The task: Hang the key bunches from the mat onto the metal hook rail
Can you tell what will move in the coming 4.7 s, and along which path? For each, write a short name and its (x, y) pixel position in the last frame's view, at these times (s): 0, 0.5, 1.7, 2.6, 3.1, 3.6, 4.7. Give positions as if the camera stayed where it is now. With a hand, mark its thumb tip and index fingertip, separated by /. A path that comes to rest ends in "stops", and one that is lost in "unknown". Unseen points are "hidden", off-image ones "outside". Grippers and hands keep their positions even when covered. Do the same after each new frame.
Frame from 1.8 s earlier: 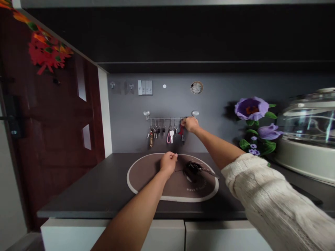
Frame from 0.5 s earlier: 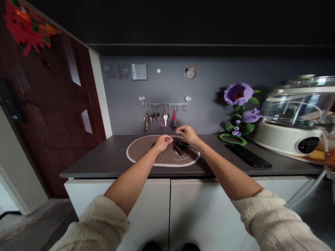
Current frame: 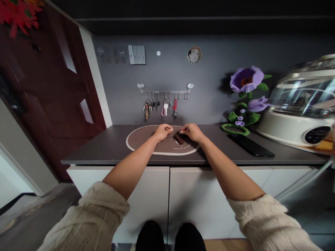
black keys with brown leather strap: (178, 137) (179, 138) (178, 136) (174, 133) (175, 132) (178, 123) (180, 105)
left hand: (173, 130)/(173, 130) (175, 130)/(174, 130) (177, 128)/(177, 128) (175, 122)/(174, 121) (175, 121)/(175, 120) (172, 121)/(172, 123) (172, 123)/(171, 126)
right hand: (180, 132)/(181, 132) (180, 131)/(180, 133) (181, 123)/(181, 125) (178, 124)/(178, 124) (178, 122)/(179, 124) (181, 112)/(182, 115) (182, 99)/(183, 99)

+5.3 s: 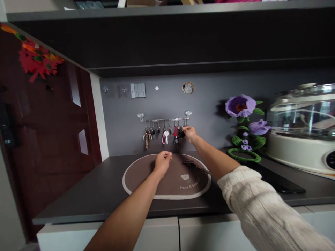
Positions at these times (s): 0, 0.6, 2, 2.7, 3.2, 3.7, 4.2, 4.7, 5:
key bunch with black fob: (194, 165) (194, 165) (191, 165) (189, 161) (186, 159) (184, 156) (181, 158) (181, 160) (182, 161)
left hand: (173, 152)/(172, 156) (174, 154)/(173, 156) (177, 160)/(177, 161) (179, 161)/(178, 161) (184, 163)/(183, 161) (181, 157)/(180, 158) (176, 152)/(176, 153) (179, 153)/(179, 153) (181, 155)/(180, 154)
right hand: (182, 128)/(182, 129) (183, 130)/(183, 132) (195, 165)/(192, 163) (193, 158)/(192, 158) (189, 155)/(189, 155) (187, 154)/(187, 153) (186, 157)/(185, 156) stops

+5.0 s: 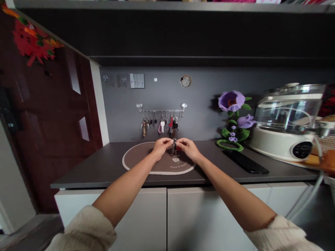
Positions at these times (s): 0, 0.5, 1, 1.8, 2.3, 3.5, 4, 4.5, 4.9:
key bunch with black fob: (174, 146) (176, 144) (180, 126) stops
left hand: (174, 141)/(173, 141) (173, 141)/(173, 143) (170, 141)/(169, 146) (170, 141)/(169, 147) (169, 141)/(169, 146) (169, 143)/(169, 144) (169, 146)/(169, 146) (170, 148)/(170, 147) (172, 148)/(172, 146)
right hand: (177, 143)/(176, 144) (179, 139)/(180, 140) (181, 123)/(181, 123) (181, 116)/(182, 116) (181, 120)/(181, 120) (177, 139)/(176, 139) (175, 149)/(176, 149) (174, 147)/(174, 148) (173, 143)/(173, 144)

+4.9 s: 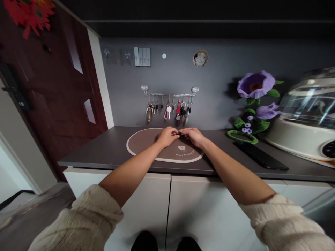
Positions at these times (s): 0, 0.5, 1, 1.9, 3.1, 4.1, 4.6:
small key ring with reddish tag: (179, 133) (178, 132) (177, 132) (182, 129) (195, 107) stops
left hand: (178, 136)/(178, 134) (178, 133)/(178, 133) (175, 128)/(176, 129) (180, 129)/(179, 129) (176, 130)/(175, 134) (177, 131)/(171, 120) (164, 149)/(155, 120)
right hand: (180, 131)/(180, 132) (180, 130)/(179, 131) (180, 128)/(180, 128) (183, 126)/(184, 128) (196, 104)/(195, 103) (190, 116)/(191, 114) (186, 144)/(199, 123)

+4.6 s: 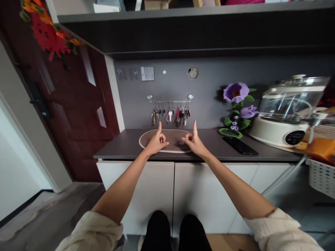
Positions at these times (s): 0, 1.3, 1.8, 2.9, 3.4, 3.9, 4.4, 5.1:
key bunch with tan patterned fob: (154, 117) (158, 112) (159, 111) (162, 120) (158, 140) stops
small black-headed key bunch: (160, 112) (162, 112) hidden hidden (163, 137) stops
small black-headed key bunch: (164, 112) (165, 112) hidden hidden (165, 137) stops
silver keys with pink loop: (169, 116) (169, 116) (169, 116) (169, 116) (169, 116) (169, 115) (172, 109) (169, 138)
key bunch with red tag: (178, 114) (178, 112) (180, 112) (181, 121) (177, 136) stops
black keys with brown leather strap: (182, 116) (182, 113) (183, 110) (184, 121) (181, 138) stops
key bunch with black fob: (186, 114) (185, 112) (187, 110) (186, 117) (185, 137) (187, 137) stops
left hand: (169, 144)/(161, 123) (166, 112)/(159, 110) (164, 108)/(159, 110) (165, 116)/(161, 115) (160, 133)/(156, 136) (157, 130)/(154, 133) (156, 130)/(154, 134) (152, 128)/(150, 128)
right hand: (184, 139)/(193, 124) (177, 113)/(188, 109) (181, 109)/(188, 108) (180, 120)/(180, 120) (182, 133)/(188, 136) (166, 114)/(176, 112) (171, 108)/(171, 110) (166, 134)/(171, 133)

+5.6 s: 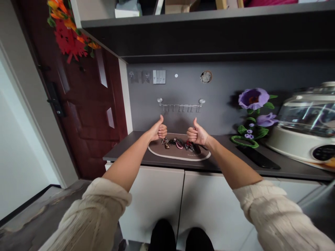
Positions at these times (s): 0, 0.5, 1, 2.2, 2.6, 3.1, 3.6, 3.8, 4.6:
key bunch with tan patterned fob: (166, 144) (166, 144) (166, 144) (165, 143) (165, 139) (164, 137) (163, 135) (161, 133) (159, 119)
left hand: (160, 115)/(160, 129) (158, 123)/(157, 136) (161, 129)/(161, 130) (161, 133)/(162, 135) (163, 131)/(164, 132) (163, 130)/(163, 131) (163, 127)/(163, 128) (161, 126)/(162, 126) (159, 126)/(159, 128)
right hand: (196, 118)/(197, 131) (196, 122)/(196, 136) (172, 128)/(171, 129) (166, 135)/(166, 136) (166, 132)/(166, 133) (164, 129)/(165, 131) (165, 127)/(165, 129) (165, 124)/(165, 126) (165, 111)/(164, 110)

